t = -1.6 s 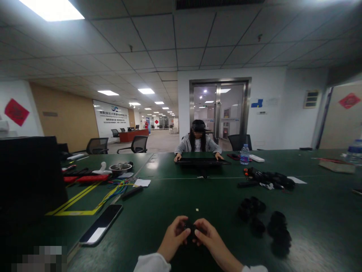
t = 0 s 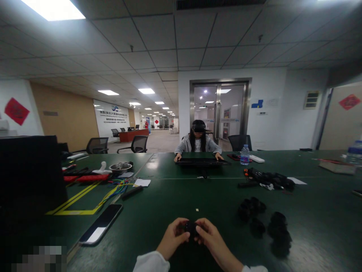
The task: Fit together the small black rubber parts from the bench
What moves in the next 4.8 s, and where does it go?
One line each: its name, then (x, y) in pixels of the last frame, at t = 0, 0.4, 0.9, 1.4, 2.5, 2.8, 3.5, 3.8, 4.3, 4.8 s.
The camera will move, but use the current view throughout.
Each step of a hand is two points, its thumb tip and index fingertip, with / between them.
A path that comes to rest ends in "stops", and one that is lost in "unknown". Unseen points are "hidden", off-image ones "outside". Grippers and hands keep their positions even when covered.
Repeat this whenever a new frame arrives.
left hand: (190, 233)/(189, 223) (189, 226)/(187, 230) (187, 223)/(187, 235) (186, 223)/(189, 223) (187, 226)/(186, 231) (189, 227)/(188, 226) (188, 224)/(185, 230) (189, 229)/(188, 225) (191, 229)/(187, 233) (191, 232)/(190, 221)
right hand: (197, 225)/(196, 226) (196, 229)/(194, 225) (195, 236)/(190, 222) (200, 225)/(194, 220) (199, 225)/(194, 222) (200, 223)/(195, 221) (197, 229)/(192, 223) (199, 224)/(194, 221) (197, 229)/(191, 223) (199, 224)/(195, 221)

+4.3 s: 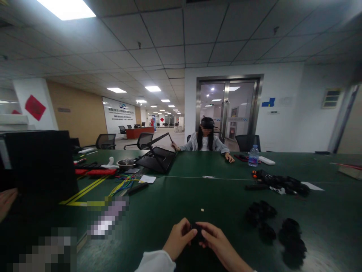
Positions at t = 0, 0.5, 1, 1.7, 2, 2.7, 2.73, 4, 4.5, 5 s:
left hand: (197, 229)/(192, 233) (197, 233)/(196, 221) (195, 225)/(191, 235) (195, 228)/(192, 233) (192, 222)/(192, 234) (196, 228)/(192, 235) (195, 227)/(192, 236) (194, 225)/(194, 236) (197, 237)/(195, 220) (195, 225)/(192, 237)

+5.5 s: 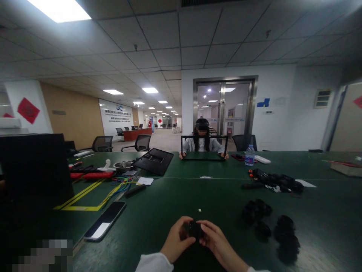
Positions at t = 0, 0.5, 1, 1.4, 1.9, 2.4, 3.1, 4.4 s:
small black rubber ring: (191, 229) (190, 234) (191, 229) (191, 233) (191, 231) (191, 227) (181, 221) (193, 228)
small black rubber cap: (197, 230) (195, 235) (197, 230) (196, 235) (196, 233) (197, 228) (204, 223) (199, 229)
left hand: (196, 240)/(191, 219) (189, 223)/(189, 238) (195, 237)/(192, 226) (192, 227)/(189, 235) (195, 232)/(193, 231) (195, 236)/(194, 221) (178, 213)/(184, 228) (195, 237)/(194, 226)
right hand: (202, 225)/(197, 224) (199, 232)/(194, 227) (201, 226)/(197, 224) (200, 228)/(196, 225) (200, 228)/(196, 224) (202, 226)/(197, 222) (208, 218)/(205, 218) (200, 230)/(197, 220)

